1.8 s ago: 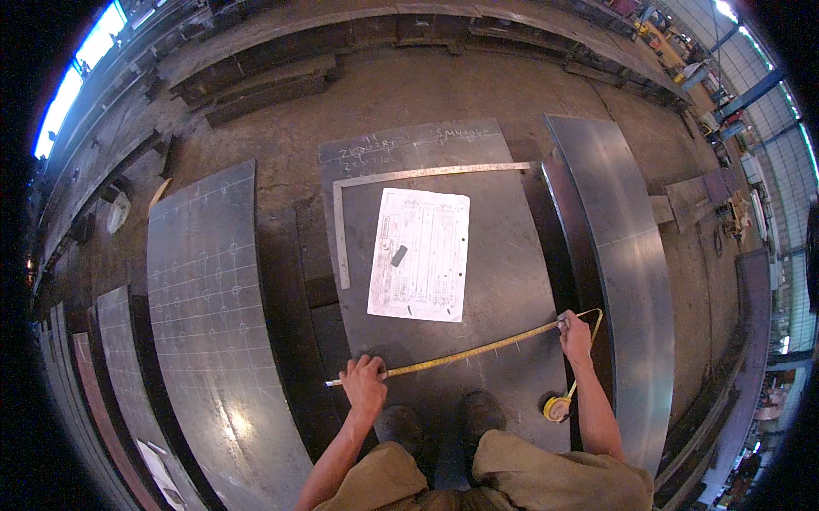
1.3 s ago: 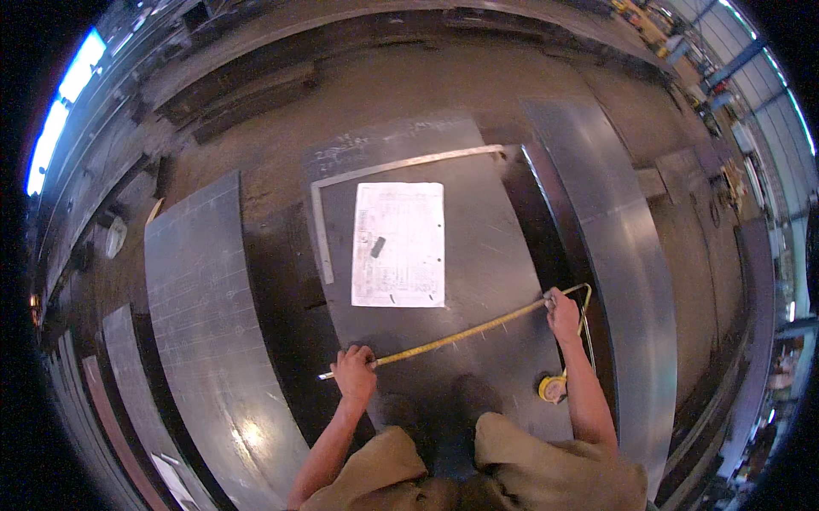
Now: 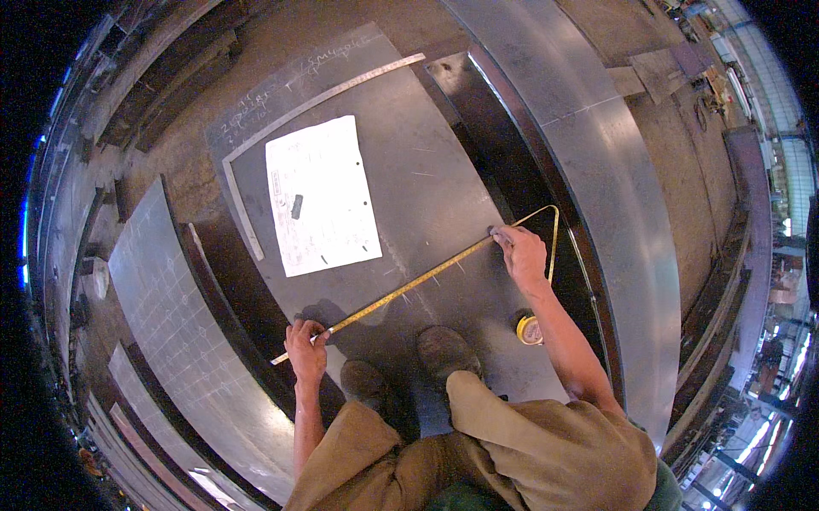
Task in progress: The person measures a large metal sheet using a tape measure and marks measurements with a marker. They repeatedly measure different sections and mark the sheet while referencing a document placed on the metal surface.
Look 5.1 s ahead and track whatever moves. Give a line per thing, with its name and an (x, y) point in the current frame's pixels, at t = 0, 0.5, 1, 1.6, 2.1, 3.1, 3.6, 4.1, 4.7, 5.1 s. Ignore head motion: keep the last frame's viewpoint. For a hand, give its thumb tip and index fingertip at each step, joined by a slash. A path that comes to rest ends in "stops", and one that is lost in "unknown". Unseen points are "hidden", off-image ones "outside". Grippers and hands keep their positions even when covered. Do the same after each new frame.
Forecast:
small white chalk marker: (494, 234) (494, 235) (495, 233) (497, 232) (510, 251) (489, 253) (487, 252) (503, 238) (520, 222) (520, 221)
right hand: (496, 236)/(494, 230) (497, 238)/(493, 231) (498, 237)/(495, 229) (502, 242)/(501, 229) (512, 262)/(513, 247) (487, 254)/(491, 247) (485, 256)/(488, 248) (513, 290)/(514, 289) (523, 223)/(521, 212) (521, 222)/(519, 217)

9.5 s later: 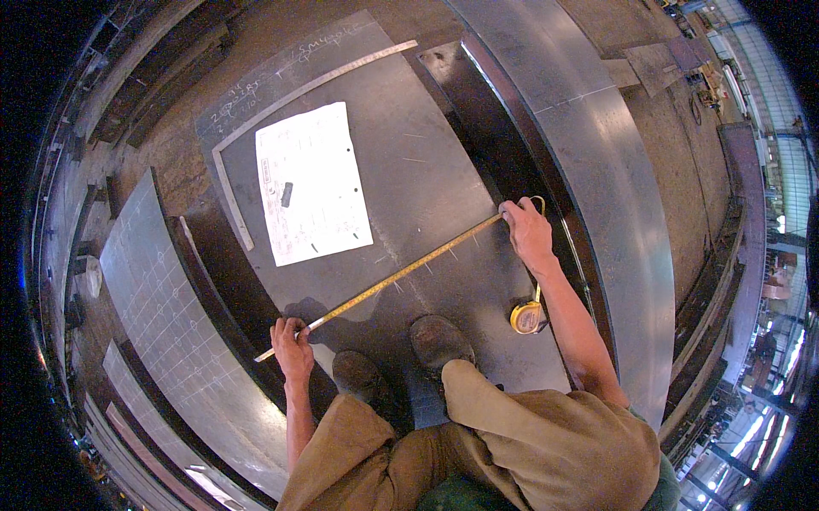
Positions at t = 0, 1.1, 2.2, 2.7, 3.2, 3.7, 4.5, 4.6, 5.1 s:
small white chalk marker: (505, 216) (505, 215) (539, 197) stops
right hand: (507, 214)/(506, 210) (506, 214)/(505, 209) (539, 195)/(536, 190) (534, 198)/(532, 193) stops

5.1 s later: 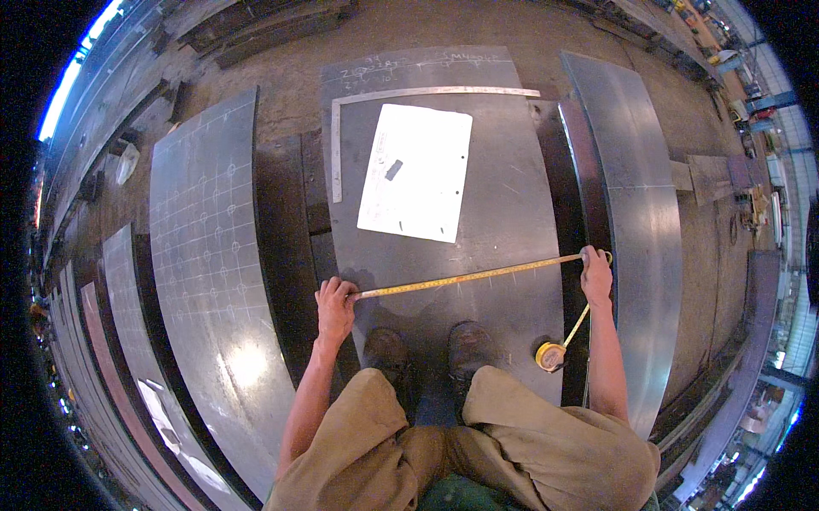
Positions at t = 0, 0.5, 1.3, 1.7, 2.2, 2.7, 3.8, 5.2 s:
small white chalk marker: (585, 258) (584, 258) (581, 259) (574, 270) (496, 278) (472, 292) (480, 275) (476, 279)
right hand: (586, 253)/(585, 251) (586, 253)/(585, 251) (581, 261)/(582, 249) (565, 270)/(575, 256) (499, 285)/(498, 277) (473, 294)/(473, 287) (477, 281)/(481, 271) (475, 284)/(479, 274)

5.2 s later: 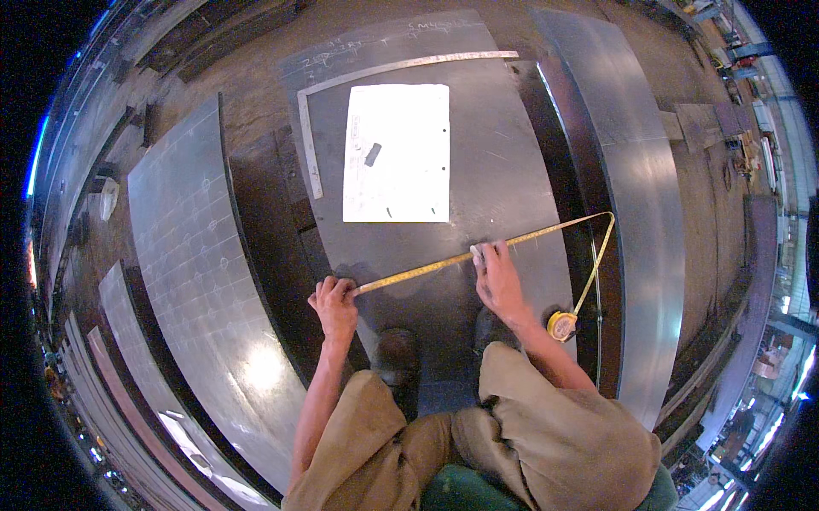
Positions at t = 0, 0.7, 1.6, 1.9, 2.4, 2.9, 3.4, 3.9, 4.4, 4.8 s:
small white chalk marker: (476, 255) (471, 270) (464, 268) (462, 270) (462, 269) (463, 270) (493, 261) (463, 269) stops
right hand: (476, 261)/(479, 250) (471, 273)/(474, 266) (463, 272)/(467, 269) (462, 276)/(465, 271) (463, 273)/(466, 268) (462, 275)/(465, 267) (488, 265)/(492, 262) (461, 275)/(465, 269) stops

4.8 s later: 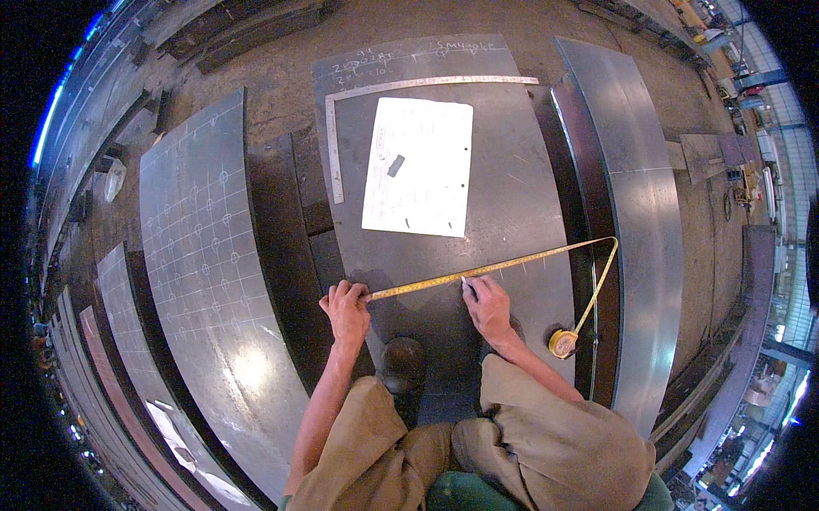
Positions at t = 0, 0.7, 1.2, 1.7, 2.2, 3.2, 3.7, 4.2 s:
small white chalk marker: (466, 284) (463, 287) (470, 284) (466, 285) (461, 287) (454, 287) stops
right hand: (466, 289)/(469, 283) (464, 290)/(466, 285) (469, 288)/(473, 284) (466, 289)/(469, 287) (462, 291)/(464, 286) (454, 293)/(456, 289) stops

